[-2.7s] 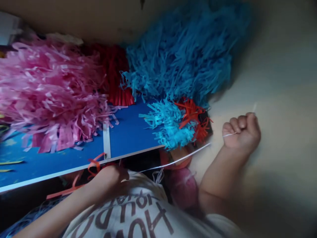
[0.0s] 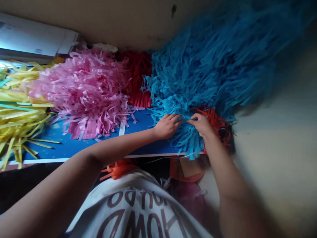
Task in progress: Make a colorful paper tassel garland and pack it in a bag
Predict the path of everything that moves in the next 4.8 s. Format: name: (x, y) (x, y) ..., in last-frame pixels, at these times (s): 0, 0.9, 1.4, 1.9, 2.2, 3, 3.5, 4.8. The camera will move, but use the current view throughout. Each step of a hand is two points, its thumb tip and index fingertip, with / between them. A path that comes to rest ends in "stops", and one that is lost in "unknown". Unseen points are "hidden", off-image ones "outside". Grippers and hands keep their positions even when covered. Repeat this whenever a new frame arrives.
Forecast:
light blue fringed tissue sheet: (185, 122) (190, 113) (212, 98) (158, 95) (138, 125) (136, 135) (141, 138) (140, 139)
left hand: (178, 128)/(183, 121) (180, 133)/(181, 124) (180, 133)/(179, 125) (171, 111)/(170, 101) (98, 154)/(103, 152) (119, 145)/(130, 136) (134, 150)/(140, 144) (130, 135)/(127, 136)
right hand: (184, 119)/(190, 119) (207, 97)/(208, 84) (236, 72)/(234, 72) (158, 90)/(161, 96) (133, 139)/(129, 140) (133, 135)/(136, 124) (148, 156)/(144, 149) (150, 134)/(152, 138)

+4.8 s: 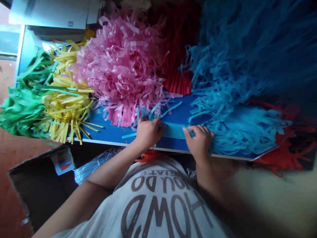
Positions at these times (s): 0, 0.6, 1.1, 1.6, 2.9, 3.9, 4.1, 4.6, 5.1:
light blue fringed tissue sheet: (173, 130) (175, 131) (177, 130) (175, 129) (174, 124) (175, 125) (175, 124) (175, 122) (173, 120)
left hand: (163, 124)/(160, 125) (165, 124)/(164, 121) (168, 136)/(168, 134) (165, 131)/(165, 132) (170, 130)/(169, 127) (165, 123)/(161, 123) (164, 122)/(160, 121) (168, 124)/(167, 126) (170, 123)/(166, 124)
right hand: (185, 127)/(187, 131) (185, 126)/(190, 127) (182, 137)/(181, 139) (184, 133)/(182, 134) (178, 126)/(178, 128) (188, 126)/(190, 129) (188, 125)/(190, 128) (179, 126)/(180, 130) (179, 121)/(179, 125)

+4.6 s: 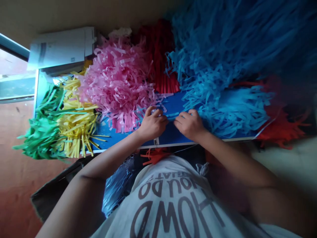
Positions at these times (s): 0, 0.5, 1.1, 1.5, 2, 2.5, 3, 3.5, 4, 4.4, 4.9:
light blue fringed tissue sheet: (171, 119) (169, 117) (168, 118) (170, 120) (170, 123) (171, 123) (170, 120) (186, 168) (167, 157) (167, 153) (166, 151)
left hand: (165, 122)/(165, 124) (166, 120)/(164, 123) (165, 119)/(163, 122) (163, 122)/(164, 124) (161, 125)/(158, 125) (161, 125)/(162, 124) (167, 124)/(166, 126) (174, 154)/(178, 150) (171, 144)/(170, 144) (174, 149)/(172, 147) (172, 145)/(174, 142)
right hand: (176, 122)/(177, 126) (174, 117)/(176, 121) (168, 120)/(171, 119) (177, 120)/(177, 122) (182, 120)/(183, 122) (183, 119)/(184, 120) (171, 120)/(174, 124) (181, 157)/(181, 155) (174, 145)/(173, 143) (176, 141)/(177, 139) (176, 140)/(175, 144)

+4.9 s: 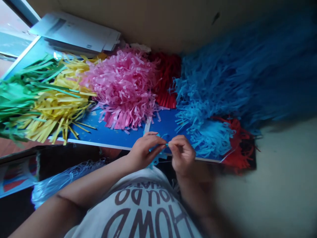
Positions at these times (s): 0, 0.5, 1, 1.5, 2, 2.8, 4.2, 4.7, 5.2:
light blue fringed tissue sheet: (158, 152) (149, 152) (154, 159) (147, 156) (159, 151) (161, 152) (164, 152) (166, 140) (177, 154)
left hand: (165, 148)/(166, 147) (156, 131)/(157, 136) (164, 141)/(163, 149) (159, 136)/(157, 139) (165, 143)/(164, 145) (166, 150)/(166, 150) (169, 153)/(167, 153) (173, 151)/(175, 153) (182, 153)/(181, 153)
right hand: (169, 144)/(168, 148) (184, 101)/(182, 100) (179, 102)/(179, 100) (179, 123)/(178, 124) (168, 145)/(171, 142) (170, 150)/(170, 147) (174, 152)/(171, 151) (180, 151)/(174, 148) (242, 142)/(236, 141)

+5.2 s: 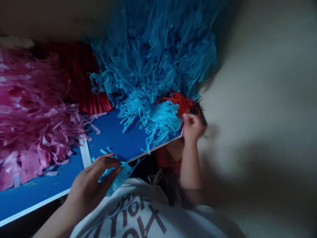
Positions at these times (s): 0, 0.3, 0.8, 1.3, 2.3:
light blue fringed tissue sheet: (115, 172) (116, 175) (91, 199) (81, 205) (99, 206)
thin white string: (139, 162) (142, 160) (113, 185) (105, 188) (152, 151)
left hand: (121, 167)/(121, 167) (127, 171)/(121, 170) (98, 172)/(102, 168) (86, 178)/(93, 175) (122, 180)/(121, 175)
right hand: (184, 116)/(181, 117) (191, 114)/(190, 115) (118, 174)/(122, 175) (108, 178)/(112, 181) (189, 104)/(188, 92)

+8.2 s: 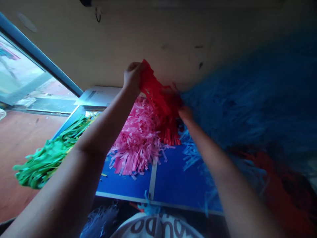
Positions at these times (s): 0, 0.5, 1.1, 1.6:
red fringed tissue sheet: (158, 91) (155, 126) (169, 147) (166, 179)
left hand: (147, 67)/(146, 70) (141, 125)/(144, 119) (169, 149)/(171, 146) (161, 201)/(168, 186)
right hand: (175, 106)/(176, 106) (163, 119)/(165, 117) (183, 174)/(179, 173) (174, 193)/(171, 195)

